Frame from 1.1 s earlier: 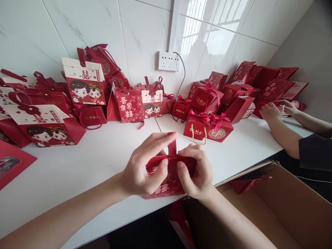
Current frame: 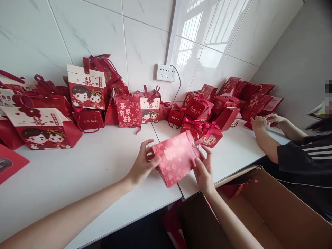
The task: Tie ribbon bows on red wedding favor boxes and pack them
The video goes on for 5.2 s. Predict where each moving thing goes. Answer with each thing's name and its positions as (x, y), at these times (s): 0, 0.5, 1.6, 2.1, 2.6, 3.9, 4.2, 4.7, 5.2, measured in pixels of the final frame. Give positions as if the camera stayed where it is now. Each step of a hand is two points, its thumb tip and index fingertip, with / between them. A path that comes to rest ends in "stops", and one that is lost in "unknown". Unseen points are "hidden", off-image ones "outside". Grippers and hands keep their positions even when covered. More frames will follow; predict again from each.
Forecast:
red floral favor bag with ribbon loop: (176, 158) (177, 155) (184, 162) (170, 159) (169, 158) (164, 144) (175, 146) (179, 147) (180, 147)
left hand: (162, 156)/(155, 143) (161, 156)/(163, 152) (163, 168)/(168, 152) (151, 151)/(157, 167) (152, 148)/(159, 170) (157, 149)/(164, 166) (162, 154)/(165, 157) (164, 158)/(165, 147) (166, 163)/(166, 148)
right hand: (196, 155)/(200, 146) (189, 152)/(185, 151) (210, 152)/(207, 152) (198, 138)/(193, 143) (197, 139)/(194, 146) (167, 153)/(167, 146) (185, 148)/(182, 146) (189, 149)/(188, 146) (189, 150)/(189, 146)

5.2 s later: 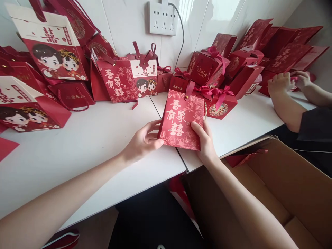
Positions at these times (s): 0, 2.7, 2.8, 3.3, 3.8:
red floral favor bag with ribbon loop: (182, 120) (161, 135) (157, 130) (164, 201) (158, 205)
left hand: (164, 139)/(164, 122) (130, 118)/(139, 122) (128, 114)/(138, 119) (161, 150)/(169, 157) (151, 159)/(167, 157)

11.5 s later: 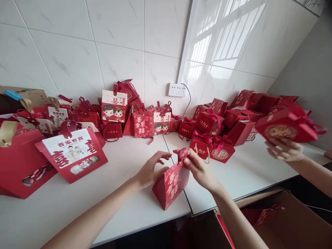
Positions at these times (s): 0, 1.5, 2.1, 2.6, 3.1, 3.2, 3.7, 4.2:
red floral favor bag with ribbon loop: (172, 184) (168, 183) (167, 184) (174, 173) (180, 163) (178, 161) (179, 160) (189, 167)
left hand: (169, 166)/(171, 157) (166, 165)/(176, 161) (167, 164)/(176, 161) (163, 168)/(161, 141) (167, 167)/(161, 153) (162, 159)/(157, 151) (156, 149)/(161, 153) (166, 163)/(173, 172)
right hand: (183, 157)/(179, 159) (174, 164)/(175, 165) (175, 164)/(174, 165) (184, 166)/(190, 160) (191, 168)/(192, 165) (188, 171)/(188, 164) (194, 179)/(192, 165) (196, 167)/(197, 164)

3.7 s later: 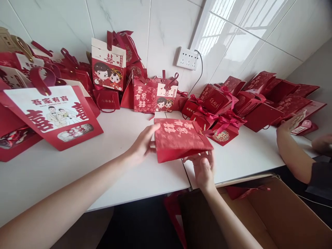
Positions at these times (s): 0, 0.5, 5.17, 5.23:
red floral favor bag with ribbon loop: (180, 139) (190, 147) (309, 198) (327, 210)
left hand: (160, 123)/(164, 129) (171, 139)/(176, 149) (188, 165)/(192, 157) (190, 165)/(192, 162)
right hand: (202, 158)/(199, 144) (202, 147)/(202, 144) outside outside

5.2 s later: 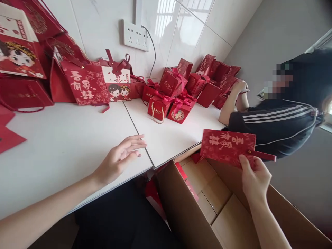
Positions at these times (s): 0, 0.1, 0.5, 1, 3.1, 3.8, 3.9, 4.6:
red floral favor bag with ribbon loop: (228, 147) (236, 151) (212, 163) (212, 196) hidden hidden hidden hidden
red box with gold emblem and bow: (179, 111) (179, 111) (179, 111) (179, 111) (179, 111) (179, 111) (179, 111) (96, 135)
left hand: (140, 151)/(146, 142) (142, 151)/(148, 147) (224, 209)/(211, 155) (202, 180)/(207, 172) (193, 195)/(193, 180) (112, 140)/(119, 144) (115, 143)/(124, 146) (40, 108)/(58, 107)
right hand: (239, 155)/(240, 159) (249, 157)/(249, 163) (217, 193)/(218, 168) (235, 194)/(248, 171) unknown

